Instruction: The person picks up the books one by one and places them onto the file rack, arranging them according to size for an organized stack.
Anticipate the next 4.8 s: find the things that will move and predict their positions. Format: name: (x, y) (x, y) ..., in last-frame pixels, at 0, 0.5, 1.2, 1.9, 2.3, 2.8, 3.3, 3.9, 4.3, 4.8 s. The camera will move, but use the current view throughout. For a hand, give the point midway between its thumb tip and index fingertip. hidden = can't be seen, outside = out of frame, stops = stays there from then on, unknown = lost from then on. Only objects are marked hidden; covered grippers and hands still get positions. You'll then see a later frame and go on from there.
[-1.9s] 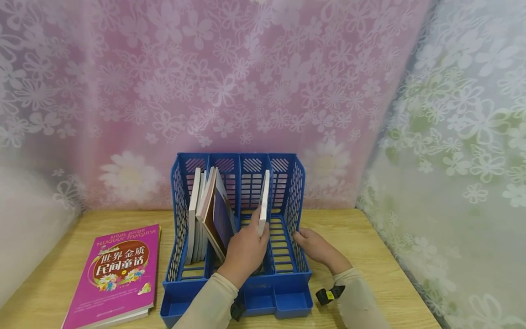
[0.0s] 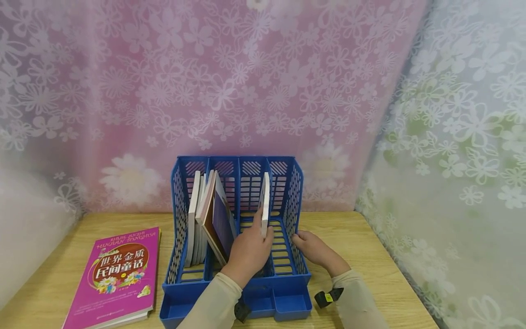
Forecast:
left hand: (274, 216) (275, 237) (282, 244) (271, 249) unknown

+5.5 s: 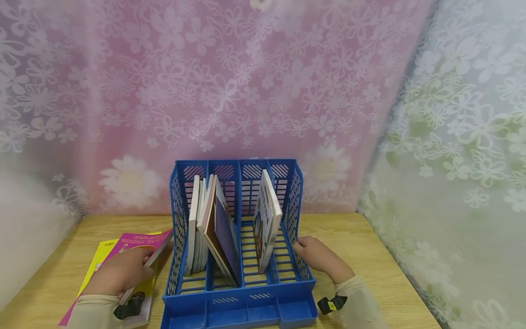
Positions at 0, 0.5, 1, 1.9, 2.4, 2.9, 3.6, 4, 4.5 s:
magenta book: (124, 270) (138, 234) (136, 218) (127, 204) (133, 218) (134, 228) (143, 230) (137, 230) (134, 231)
left hand: (161, 266) (151, 224) (139, 215) (135, 210) (141, 215) (134, 205) (153, 233) (142, 226) (145, 226)

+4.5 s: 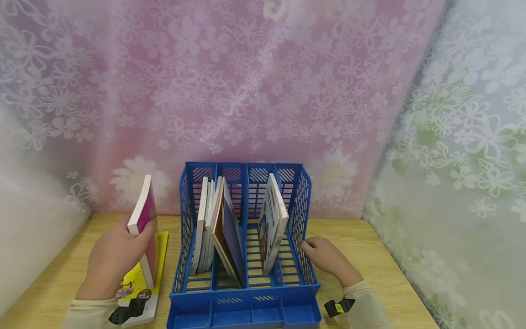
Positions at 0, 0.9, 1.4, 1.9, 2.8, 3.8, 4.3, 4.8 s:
magenta book: (147, 228) (137, 203) (127, 191) (122, 192) (240, 207) (268, 225) (265, 222) (270, 222)
left hand: (155, 224) (140, 216) (127, 201) (117, 209) (244, 229) (272, 233) (272, 230) (274, 258)

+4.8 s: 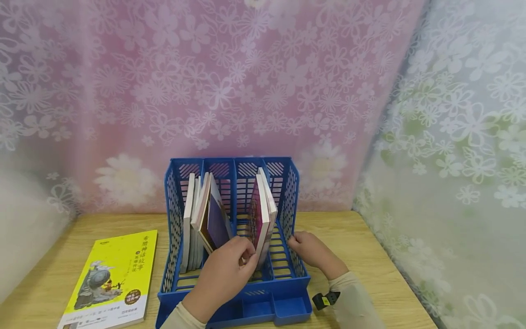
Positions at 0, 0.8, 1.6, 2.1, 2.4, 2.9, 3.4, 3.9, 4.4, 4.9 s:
yellow book: (113, 279) (113, 279) (113, 279) (113, 279) (113, 279) (113, 279) (113, 279) (108, 276) (99, 279) (99, 281)
left hand: (263, 254) (269, 254) (169, 243) (181, 246) stops

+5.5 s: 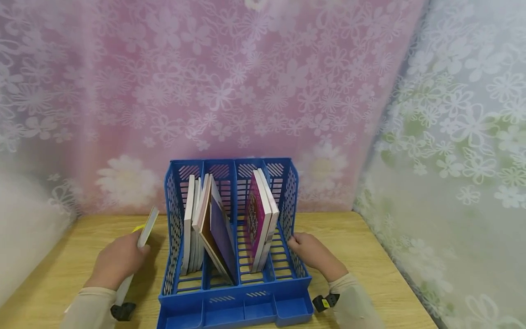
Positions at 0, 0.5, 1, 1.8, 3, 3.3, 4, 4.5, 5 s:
yellow book: (138, 253) (139, 222) (135, 223) (145, 223) (140, 228) (127, 210) (162, 206) (207, 201) (238, 208)
left hand: (152, 239) (142, 218) (139, 217) (154, 227) (137, 231) (125, 220) unknown

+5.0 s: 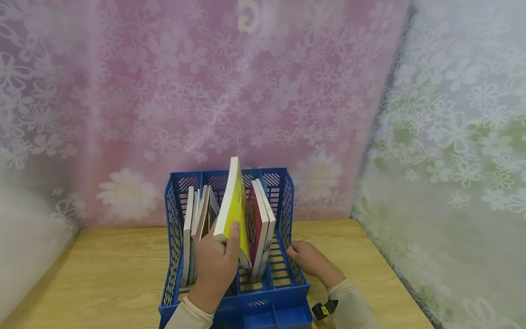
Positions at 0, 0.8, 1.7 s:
yellow book: (236, 213) (250, 220) hidden
left hand: (243, 222) (260, 220) unknown

